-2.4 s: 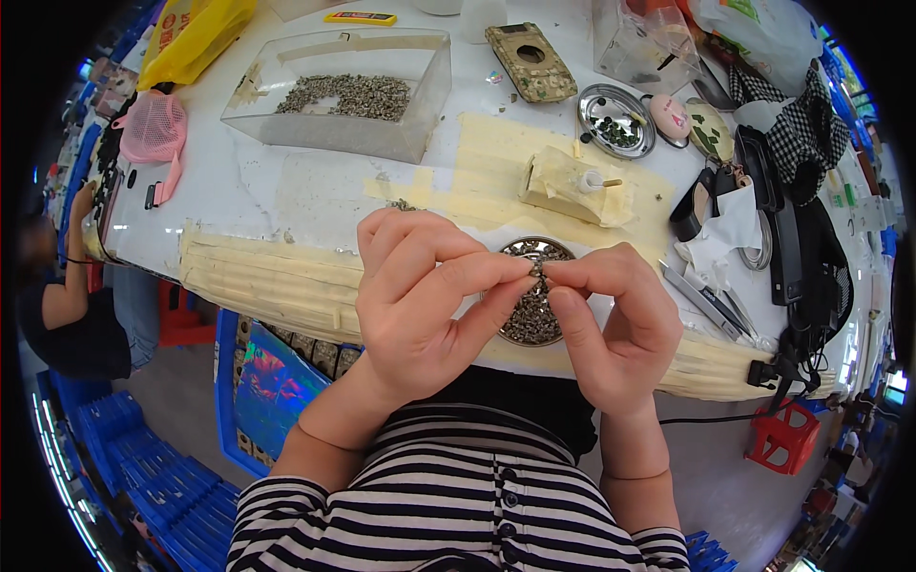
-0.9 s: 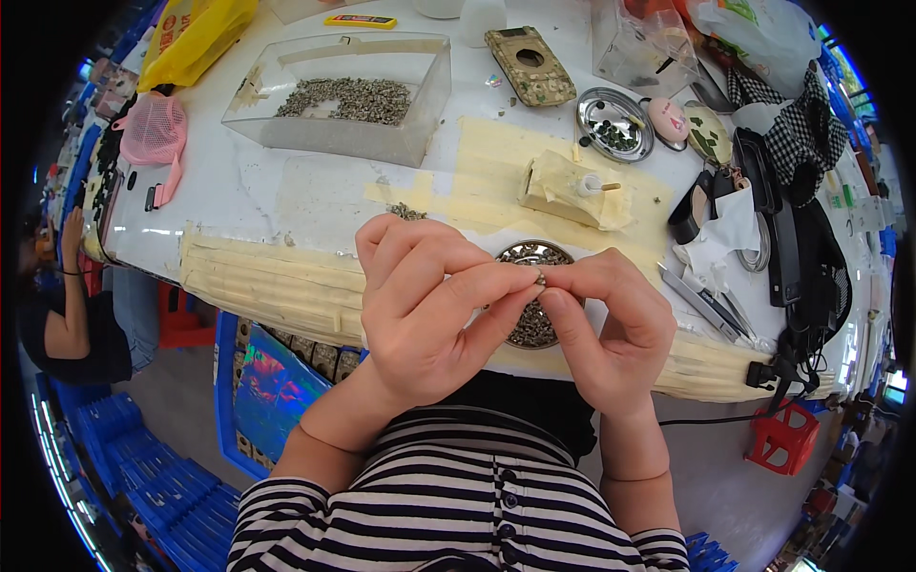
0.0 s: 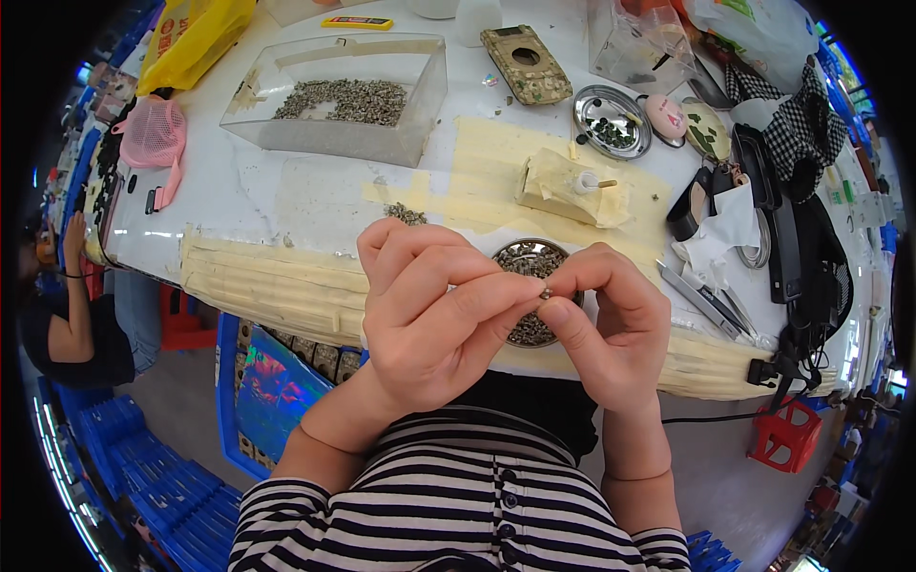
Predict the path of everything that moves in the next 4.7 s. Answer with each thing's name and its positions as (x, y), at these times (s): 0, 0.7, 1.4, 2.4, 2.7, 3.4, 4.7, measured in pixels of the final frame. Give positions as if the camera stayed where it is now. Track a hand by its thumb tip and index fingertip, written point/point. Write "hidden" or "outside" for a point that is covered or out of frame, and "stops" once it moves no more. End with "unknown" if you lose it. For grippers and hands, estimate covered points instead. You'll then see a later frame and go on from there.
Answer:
tiny camouflage model part: (545, 293) (535, 280) (536, 279) (540, 286) (527, 284) (419, 211) hidden
left hand: (520, 305)/(526, 282) (512, 287)/(512, 271) (515, 291)/(513, 272) (519, 294)/(515, 277) (510, 292)/(507, 275) (410, 221)/(407, 211) (509, 284)/(512, 270)
right hand: (533, 308)/(545, 290) (536, 290)/(538, 271) (542, 287)/(549, 274) (543, 291)/(540, 277) (561, 271)/(563, 266) (560, 270)/(561, 267) (533, 287)/(538, 262)

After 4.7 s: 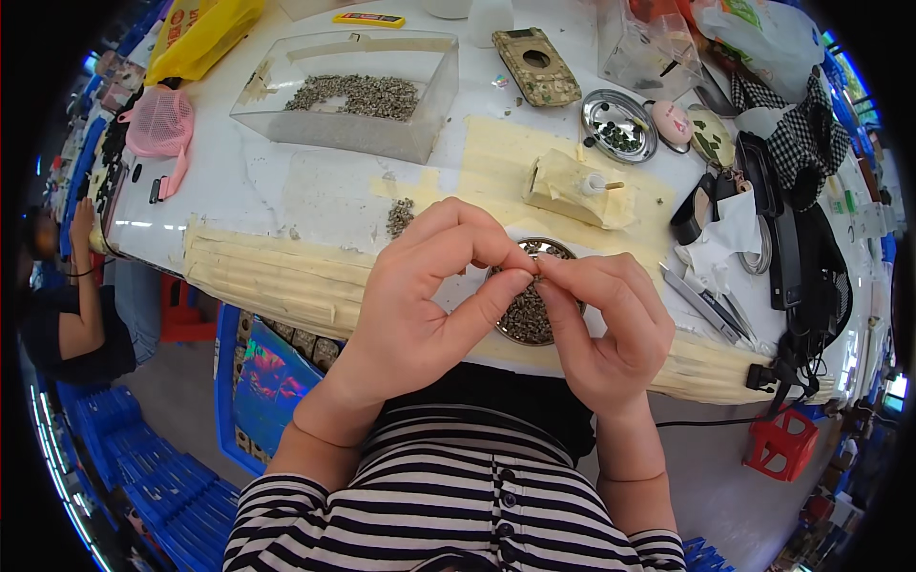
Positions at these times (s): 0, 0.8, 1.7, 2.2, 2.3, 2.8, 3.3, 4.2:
tiny camouflage model part: (537, 275) (541, 277) (548, 289) (544, 303) (543, 302) (542, 291) stops
left hand: (515, 281)/(518, 267) (521, 280)/(530, 274) (526, 299)/(539, 279) (527, 312)/(534, 294) (526, 308)/(531, 290) (527, 295)/(532, 273) (518, 297)/(532, 277) (517, 293)/(528, 275)
right hand: (538, 285)/(544, 260) (540, 287)/(550, 269) (546, 285)/(556, 278) (538, 297)/(542, 290) (539, 297)/(541, 289) (544, 292)/(545, 284) (541, 291)/(546, 284) (545, 290)/(555, 283)

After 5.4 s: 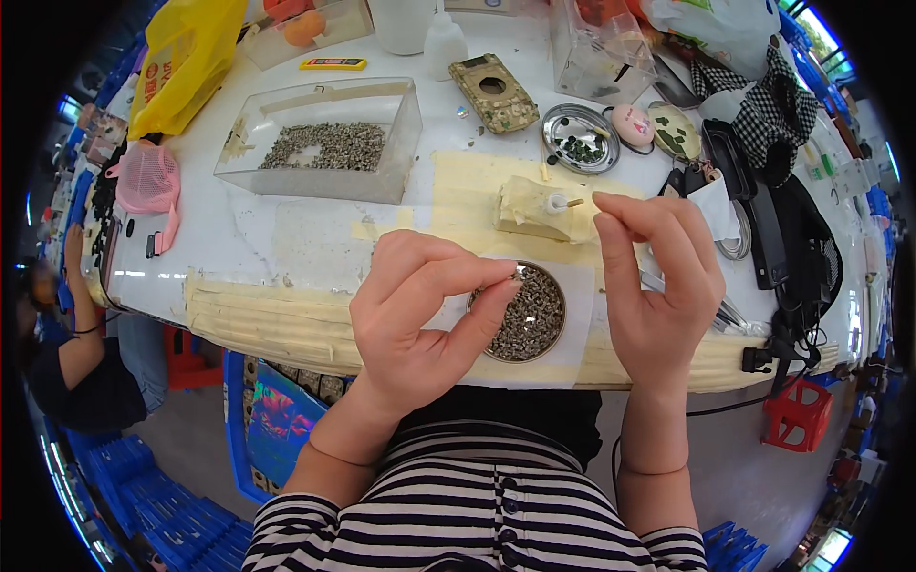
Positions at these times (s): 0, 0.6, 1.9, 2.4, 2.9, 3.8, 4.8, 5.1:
tiny camouflage model part: (517, 275) (494, 274) (505, 281) (506, 282) (499, 281) (511, 293) stops
glue needle with taped handle: (574, 203) (599, 223) hidden (559, 272) (599, 194) (574, 192) stops
left hand: (500, 287)/(499, 268) (483, 289)/(480, 268) (494, 298)/(492, 276) (494, 300)/(492, 278) (490, 297)/(488, 277) (498, 307)/(500, 282) (501, 307)/(503, 285) (502, 303)/(508, 280)

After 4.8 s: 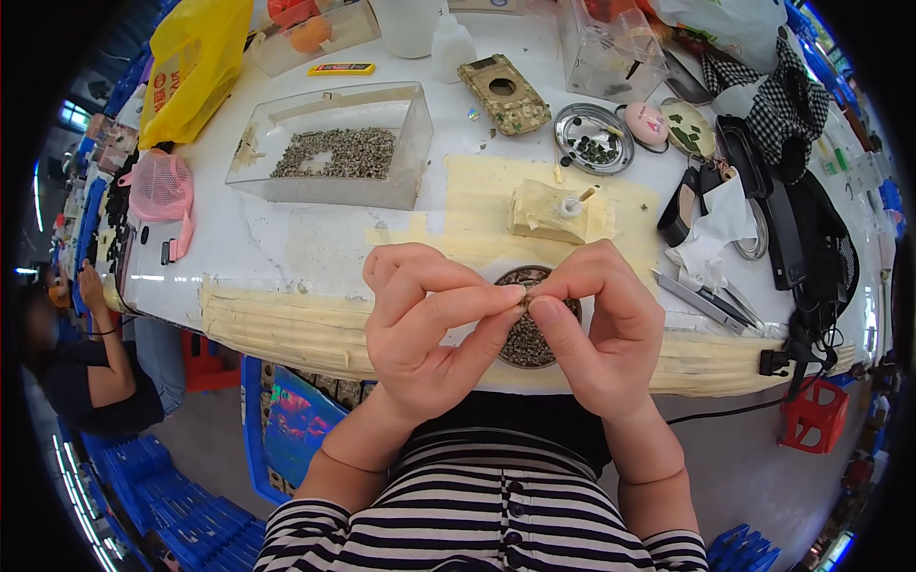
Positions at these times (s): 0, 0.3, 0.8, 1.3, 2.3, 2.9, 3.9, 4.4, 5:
left hand: (515, 312)/(515, 291) (515, 308)/(520, 286) (517, 319)/(520, 301) (506, 298)/(512, 285) (499, 300)/(500, 286) (507, 303)/(510, 290) (505, 308)/(505, 291) (509, 306)/(512, 291) (512, 312)/(517, 298)
right hand: (529, 304)/(538, 301) (530, 296)/(541, 295) (530, 303)/(530, 305) (527, 324)/(532, 301) (516, 321)/(521, 291) (520, 322)/(532, 300) (516, 324)/(525, 295) (520, 324)/(537, 307) (518, 317)/(530, 298)

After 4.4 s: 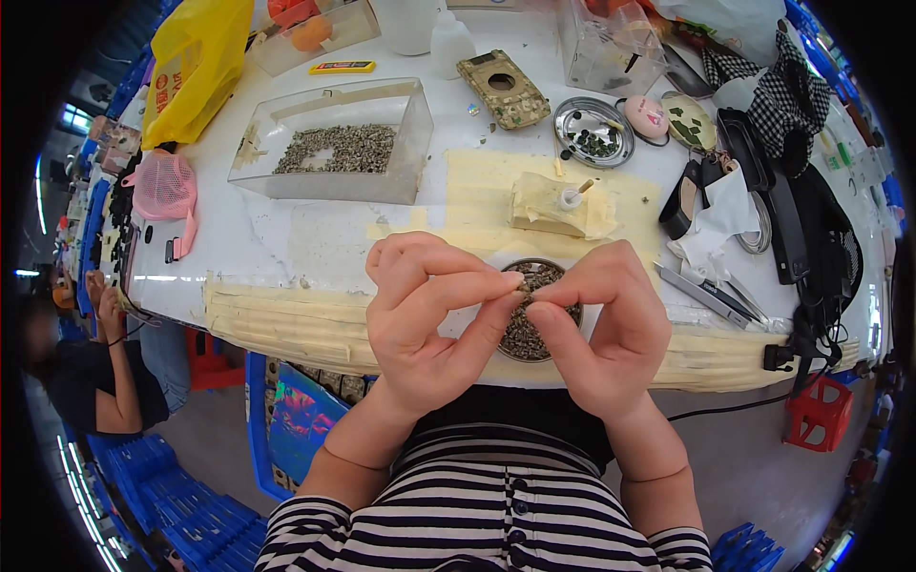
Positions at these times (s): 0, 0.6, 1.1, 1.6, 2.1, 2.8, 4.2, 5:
right hand: (521, 317)/(537, 299) (519, 309)/(530, 291) (520, 312)/(528, 281) (519, 314)/(532, 292) (516, 312)/(527, 294) (510, 318)/(521, 287) (536, 302)/(541, 287) (519, 298)/(534, 285)

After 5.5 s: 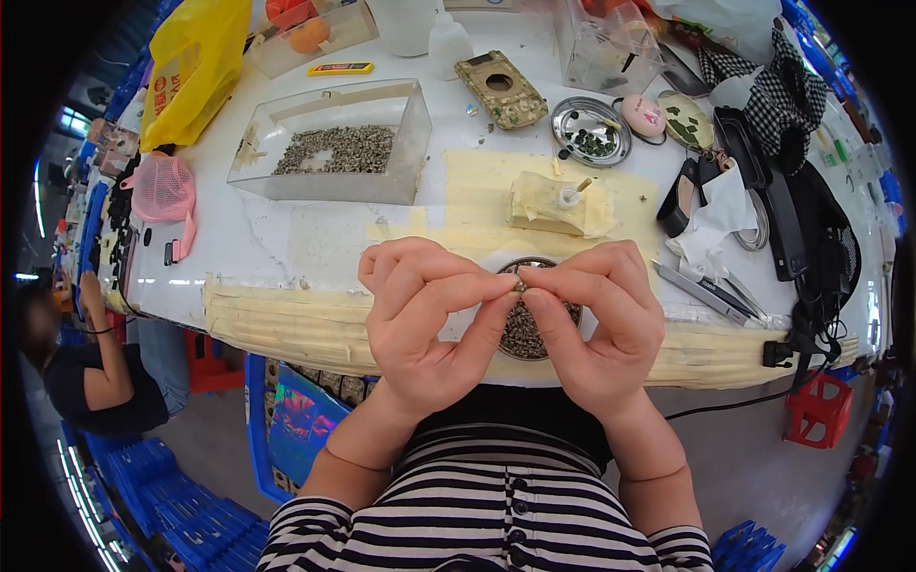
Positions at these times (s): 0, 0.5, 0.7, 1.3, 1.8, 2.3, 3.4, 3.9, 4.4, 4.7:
glue needle with taped handle: (584, 184) (584, 184) (584, 184) (584, 184) (584, 184) (584, 184) (609, 242) (574, 262) (574, 261) (613, 230)
right hand: (524, 298)/(529, 276) (523, 305)/(536, 289) (523, 302)/(534, 285) (523, 296)/(534, 294) (524, 292)/(536, 289) (533, 288)/(538, 290) (608, 243)/(625, 233) (572, 255)/(587, 252) (575, 253)/(590, 250) (611, 225)/(623, 229)

